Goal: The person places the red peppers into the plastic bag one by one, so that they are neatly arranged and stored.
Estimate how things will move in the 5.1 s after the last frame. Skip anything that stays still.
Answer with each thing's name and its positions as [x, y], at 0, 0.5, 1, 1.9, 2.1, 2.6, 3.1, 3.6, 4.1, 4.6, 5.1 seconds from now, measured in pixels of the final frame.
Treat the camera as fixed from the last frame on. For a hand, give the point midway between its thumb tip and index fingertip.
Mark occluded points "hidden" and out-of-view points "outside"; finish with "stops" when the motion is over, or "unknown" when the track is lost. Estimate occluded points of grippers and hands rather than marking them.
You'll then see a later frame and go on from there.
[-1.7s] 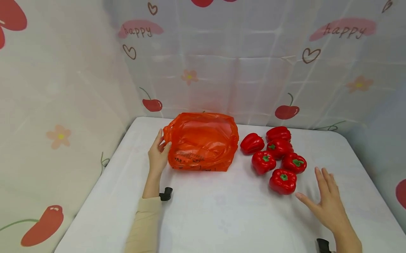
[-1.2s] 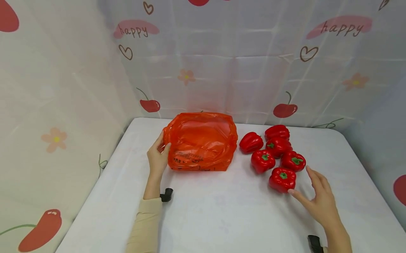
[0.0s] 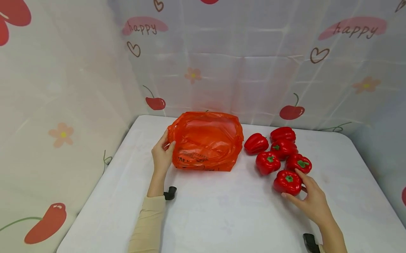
red bell pepper: [287, 183] [282, 164] [237, 136] [202, 131] [199, 131] [193, 137] [189, 141] stops
right hand: [290, 181] [285, 163] [241, 135] [205, 130] [202, 131] [195, 136] [192, 139] [195, 138] [209, 133] [240, 135] [278, 141]

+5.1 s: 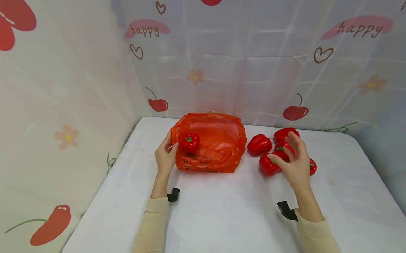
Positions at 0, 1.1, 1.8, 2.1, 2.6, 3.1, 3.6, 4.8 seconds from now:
red bell pepper: [270, 164] [270, 164] [271, 163] [272, 163] [273, 145] [238, 129] [215, 132] [198, 151]
right hand: [281, 142] [280, 158] [277, 164] [278, 162] [278, 145] [244, 129] [219, 132] [202, 151]

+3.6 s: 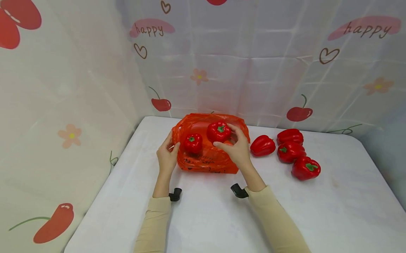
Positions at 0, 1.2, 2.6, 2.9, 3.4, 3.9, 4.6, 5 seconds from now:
red bell pepper: [219, 132] [201, 151] stops
right hand: [223, 132] [205, 151] [207, 149] [210, 148] [220, 146] [244, 146] [290, 146] [310, 150]

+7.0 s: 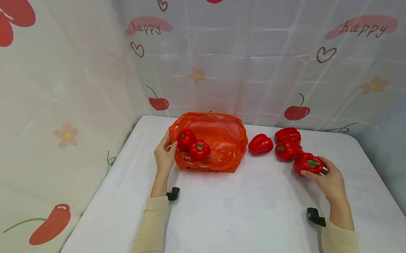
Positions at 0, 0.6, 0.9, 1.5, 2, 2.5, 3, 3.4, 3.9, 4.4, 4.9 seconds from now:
red bell pepper: [308, 164] [283, 142] [248, 139] [224, 145] [223, 150] stops
right hand: [313, 162] [287, 140] [252, 137] [227, 143] [225, 148] [224, 148] [226, 148] [229, 145] [243, 141] [274, 137] [294, 139]

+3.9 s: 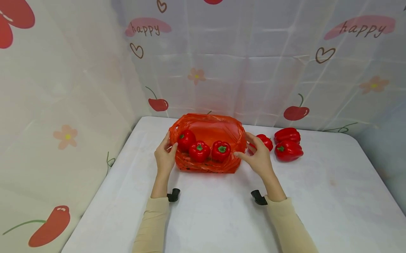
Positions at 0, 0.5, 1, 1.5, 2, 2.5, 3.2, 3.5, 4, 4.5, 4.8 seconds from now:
red bell pepper: [289, 150] [289, 150] [289, 150] [288, 150] [288, 150] [287, 151] [295, 142] [285, 123] [248, 110] [231, 118] [229, 124]
right hand: [243, 142] [274, 137] [294, 139] [292, 145] [292, 148] [292, 149] [301, 140] [292, 123] [253, 111] [236, 119] [232, 124]

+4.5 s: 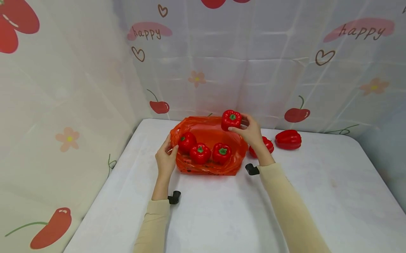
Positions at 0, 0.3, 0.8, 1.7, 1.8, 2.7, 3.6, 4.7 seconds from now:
red bell pepper: [232, 120] [229, 126] [226, 134] stops
right hand: [236, 120] [233, 126] [229, 135] [233, 132] [234, 131] [246, 126] [297, 121] [297, 137]

